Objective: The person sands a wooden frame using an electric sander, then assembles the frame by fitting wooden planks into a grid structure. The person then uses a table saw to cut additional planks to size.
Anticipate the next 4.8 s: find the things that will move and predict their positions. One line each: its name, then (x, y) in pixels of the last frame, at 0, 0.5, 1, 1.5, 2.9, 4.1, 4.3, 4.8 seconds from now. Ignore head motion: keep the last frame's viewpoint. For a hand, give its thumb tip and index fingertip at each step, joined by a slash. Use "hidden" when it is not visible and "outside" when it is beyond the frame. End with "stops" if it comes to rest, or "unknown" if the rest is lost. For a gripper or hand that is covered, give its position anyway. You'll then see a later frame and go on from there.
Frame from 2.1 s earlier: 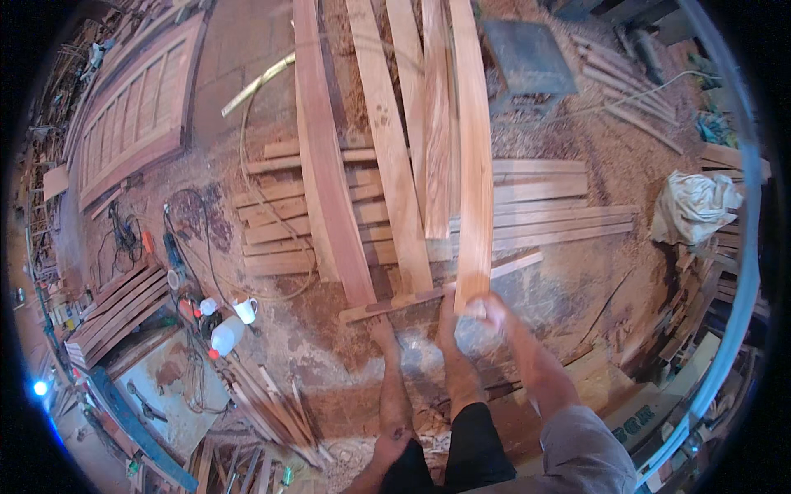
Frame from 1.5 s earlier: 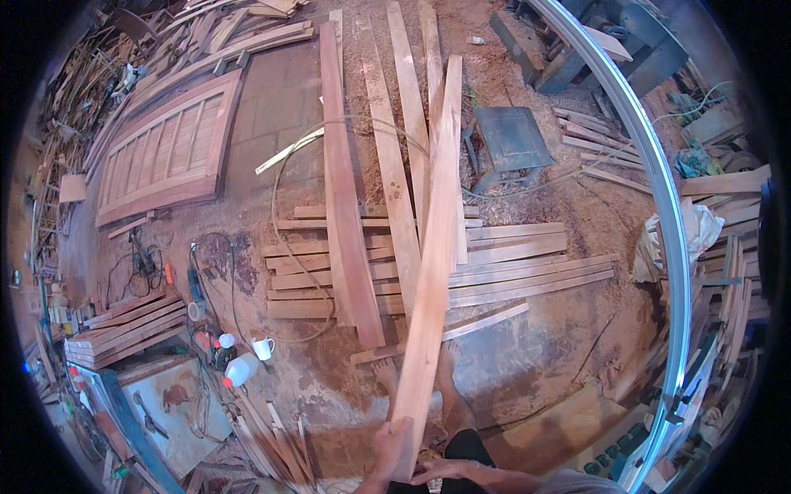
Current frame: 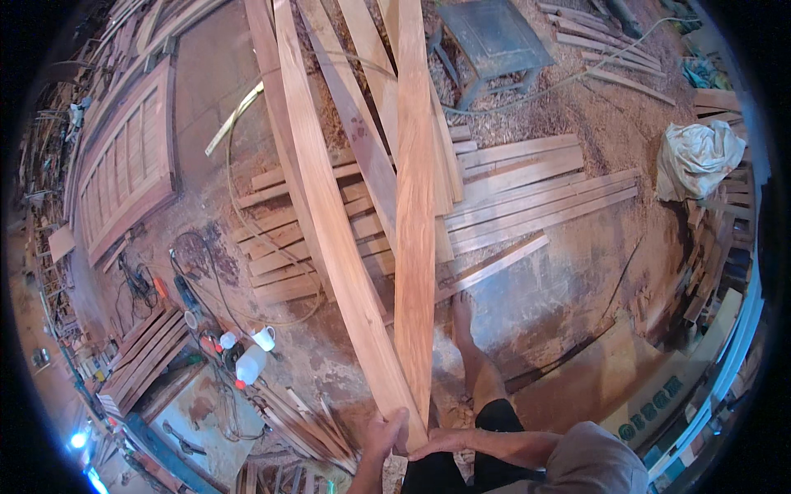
long pale wooden plank: (331, 228) (326, 205) (308, 222) (293, 277) (314, 238) (278, 225) stops
reddish grained wooden plank: (415, 216) (416, 173) (372, 199) (288, 282) hidden hidden hidden hidden
long tan wooden plank: (441, 148) (441, 148) (441, 148) (441, 148) (430, 154) (398, 211) (349, 231) (302, 220)
left hand: (398, 408)/(398, 405) (415, 415)/(410, 411) (416, 455)/(407, 443) (423, 464)/(418, 449) (388, 338)/(377, 335) (426, 422)/(416, 423) (431, 424)/(415, 419) (446, 427)/(425, 412)
right hand: (413, 459)/(409, 454) (435, 352)/(423, 355) (403, 319)/(385, 304) (351, 322)/(347, 323) (429, 219)/(456, 213) (416, 297)/(420, 309) (382, 316)/(392, 323) (473, 370)/(485, 350)

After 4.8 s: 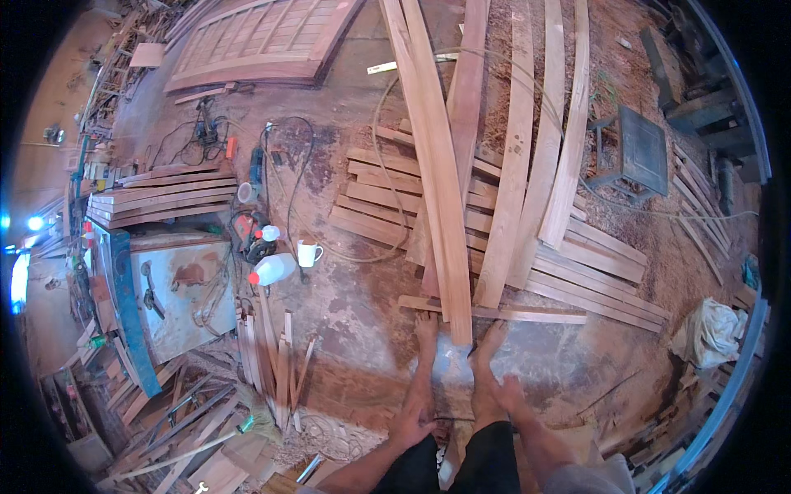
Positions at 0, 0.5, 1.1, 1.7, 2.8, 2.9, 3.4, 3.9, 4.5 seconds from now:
left hand: (438, 425)/(425, 402) (432, 430)/(406, 405) (421, 416)/(400, 393) (421, 418)/(400, 393) (426, 420)/(403, 398) stops
right hand: (487, 387)/(502, 377) (484, 414)/(499, 419) (479, 409)/(489, 418) stops

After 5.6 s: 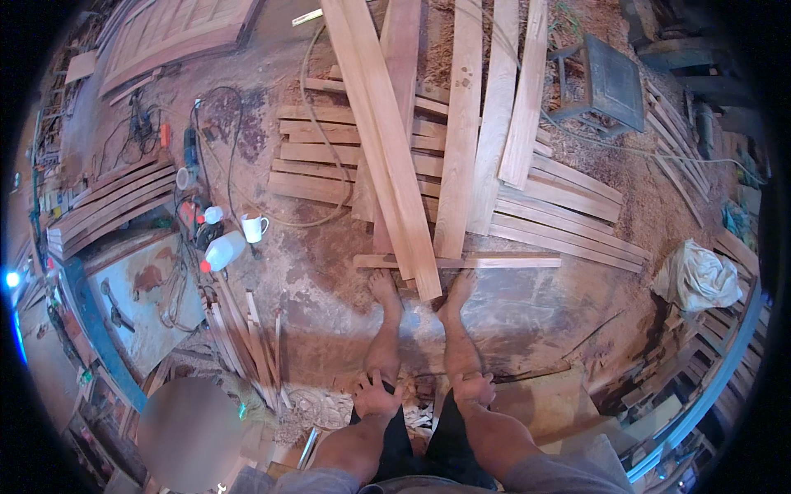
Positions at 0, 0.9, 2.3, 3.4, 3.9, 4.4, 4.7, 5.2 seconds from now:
long tan wooden plank: (392, 142) (392, 142) (392, 142) (392, 142) (392, 142) (396, 144) (411, 147) (404, 134)
right hand: (462, 374)/(475, 379) (460, 376)/(472, 380) (462, 274)/(459, 272) (466, 269)/(466, 265) (461, 271)/(467, 269) (409, 279)/(424, 269) (429, 286)/(427, 280) (419, 281)/(420, 282)

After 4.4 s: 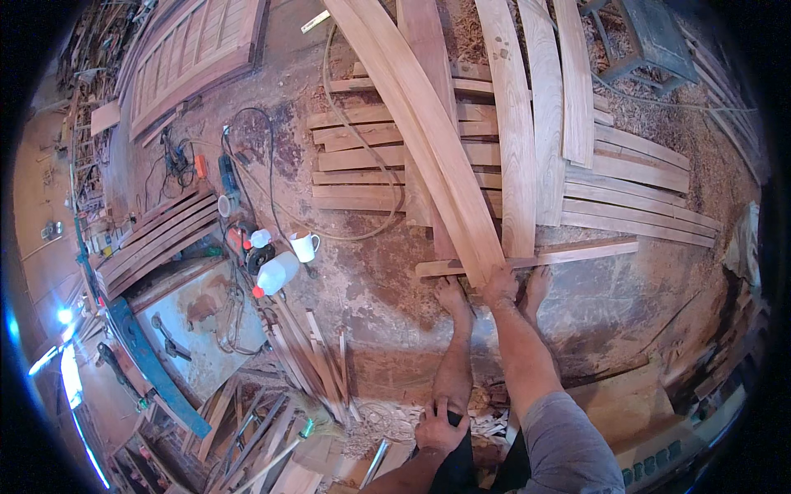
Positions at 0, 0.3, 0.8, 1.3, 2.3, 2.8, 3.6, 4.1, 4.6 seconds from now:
long pale wooden plank: (414, 136) (414, 136) (417, 127) (415, 126) (425, 145) (453, 119) (461, 134) (495, 132) (599, 435)
long tan wooden plank: (444, 136) (460, 136) (449, 123) (449, 123) (449, 123) hidden hidden outside hidden
left hand: (467, 417)/(441, 396) (470, 416)/(443, 394) (471, 413)/(443, 393) (471, 415)/(444, 396) (468, 417)/(448, 400) (468, 415)/(443, 394) (466, 419)/(445, 397) (501, 351)/(488, 346) (616, 283)/(612, 276)
right hand: (478, 284)/(494, 271) (501, 292)/(498, 285) (489, 286)/(490, 286) (471, 265)/(484, 252) (473, 264)/(483, 255) (504, 262)/(513, 252) (500, 257)/(517, 249) (581, 428)/(598, 409) unknown

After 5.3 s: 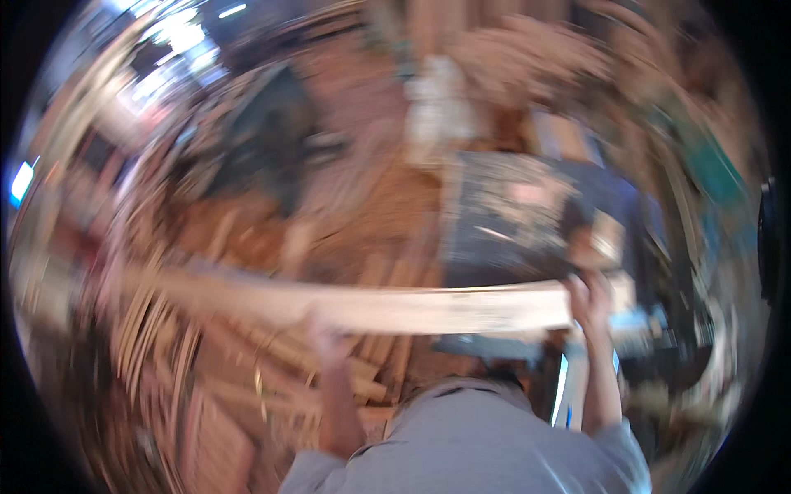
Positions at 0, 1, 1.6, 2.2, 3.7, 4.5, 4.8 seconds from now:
long pale wooden plank: (358, 308) (398, 278) (443, 242) (447, 240) (459, 261) (378, 253) (378, 250)
long tan wooden plank: hidden hidden (463, 281) (449, 288) (469, 289) (337, 270) (334, 271)
left hand: (320, 313)/(321, 305) (395, 273)/(389, 263) (394, 227)/(383, 228) (370, 269)/(355, 269) (419, 248)/(400, 247) (462, 256)/(454, 250) (465, 255)/(456, 250)
right hand: (572, 281)/(577, 285) (559, 303)/(572, 287) (527, 276)/(539, 282) (547, 293)/(554, 289) (566, 285)/(578, 290) (591, 286)/(599, 286) (592, 284)/(599, 284)

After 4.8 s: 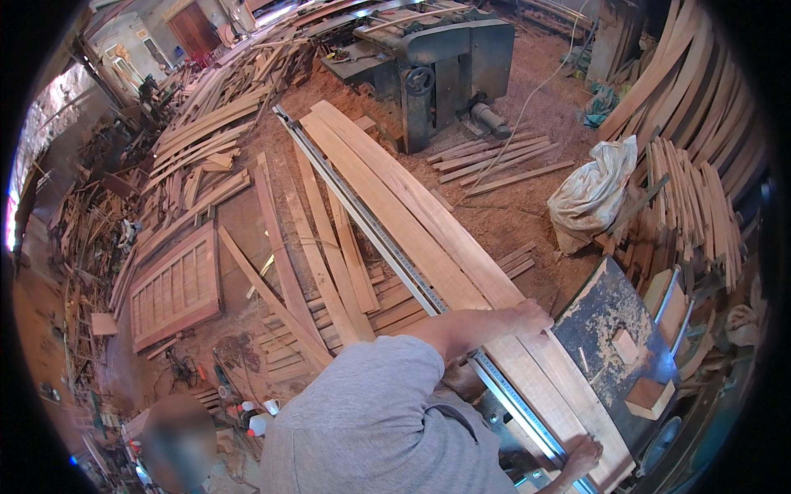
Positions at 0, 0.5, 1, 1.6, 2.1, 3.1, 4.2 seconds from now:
long pale wooden plank: (476, 262) (499, 287) (480, 263) (439, 232) (430, 228) (435, 225) (554, 372)
long tan wooden plank: (447, 274) (485, 324) (455, 284) (412, 246) (376, 194) (406, 236) (542, 402)
left hand: (543, 340)/(539, 328) (518, 303)/(526, 286) (304, 283)/(301, 280) (297, 128)/(298, 130) (303, 129)/(303, 130) (464, 247)/(460, 240) (622, 396)/(651, 353)
right hand: (589, 438)/(591, 442) (591, 439)/(593, 443) (543, 354)/(562, 345) (506, 378)/(546, 350) (511, 390)/(557, 363) (518, 349)/(548, 338) (565, 398)/(574, 399)

